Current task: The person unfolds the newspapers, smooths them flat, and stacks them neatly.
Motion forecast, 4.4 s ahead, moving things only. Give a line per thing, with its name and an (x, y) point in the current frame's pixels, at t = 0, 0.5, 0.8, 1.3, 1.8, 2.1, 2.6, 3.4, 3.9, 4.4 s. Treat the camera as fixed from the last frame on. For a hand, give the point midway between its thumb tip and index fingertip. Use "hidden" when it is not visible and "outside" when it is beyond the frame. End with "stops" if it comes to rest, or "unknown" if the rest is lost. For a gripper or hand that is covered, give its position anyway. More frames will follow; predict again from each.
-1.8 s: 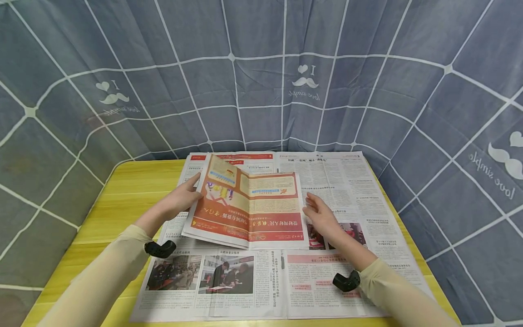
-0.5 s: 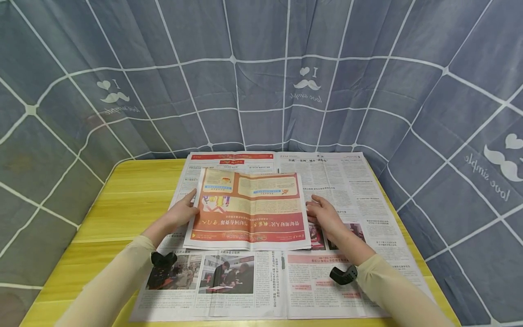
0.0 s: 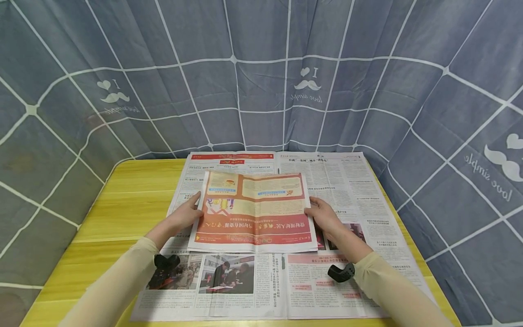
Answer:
newspaper with red and orange advert: (255, 210) (264, 214) (268, 215) stops
left hand: (199, 200) (208, 203) (211, 203) (212, 205) (213, 206) (212, 207) (212, 203) (212, 200) (210, 203) (214, 197)
right hand: (306, 203) (314, 206) (319, 207) (319, 208) (318, 209) (319, 208) (319, 209) (319, 209) (319, 207) (325, 204)

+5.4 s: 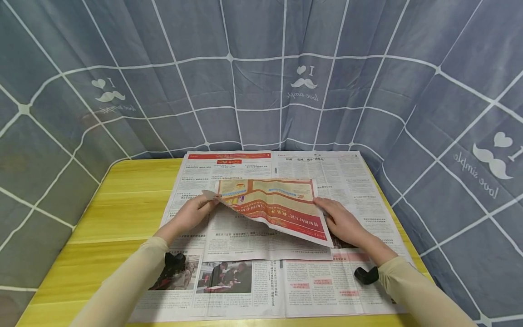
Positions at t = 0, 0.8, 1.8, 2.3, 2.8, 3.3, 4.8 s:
left hand: (217, 200) (214, 180) (218, 172) (218, 179) stops
right hand: (316, 208) (316, 182) (320, 173) (318, 181) stops

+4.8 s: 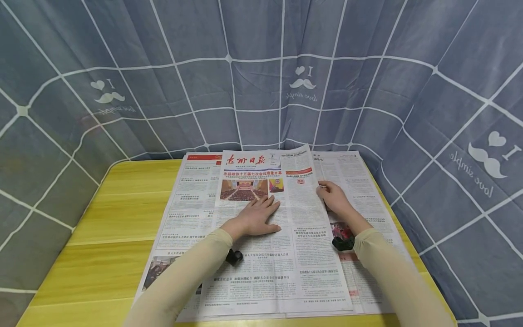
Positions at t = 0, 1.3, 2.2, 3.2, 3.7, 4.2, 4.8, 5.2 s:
newspaper with red and orange advert: (272, 222) (273, 225) (270, 225) (282, 226) (284, 226) (284, 225) (282, 225) (279, 223)
right hand: (316, 184) (310, 192) (302, 192) (308, 188) (312, 190) (314, 192) stops

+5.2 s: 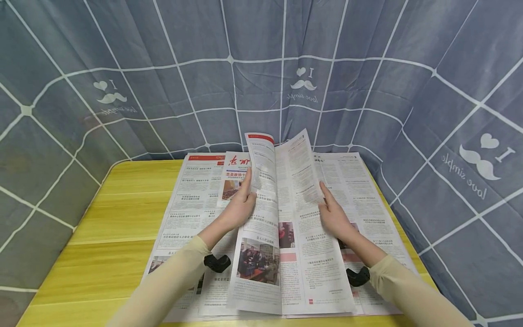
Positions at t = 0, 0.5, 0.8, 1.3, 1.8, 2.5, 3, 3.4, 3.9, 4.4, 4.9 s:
newspaper with red and orange advert: (279, 223) (277, 221) (275, 220) (273, 219) (266, 218) (263, 216) (265, 216) (268, 218) (272, 221) stops
left hand: (250, 178) (236, 173) (228, 170) (214, 164) (194, 158) (173, 158) (165, 162) (164, 166) (164, 179) (163, 198) (164, 203)
right hand: (319, 191) (322, 189) (324, 187) (330, 184) (340, 180) (360, 175) (369, 175) (374, 176) (375, 183) (375, 189) (374, 198)

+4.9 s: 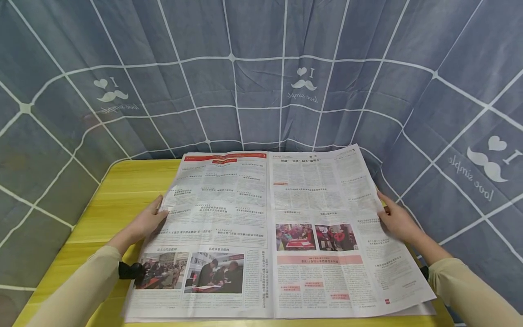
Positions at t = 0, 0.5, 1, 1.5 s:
right hand: (377, 200) (380, 205) (381, 207) (384, 222)

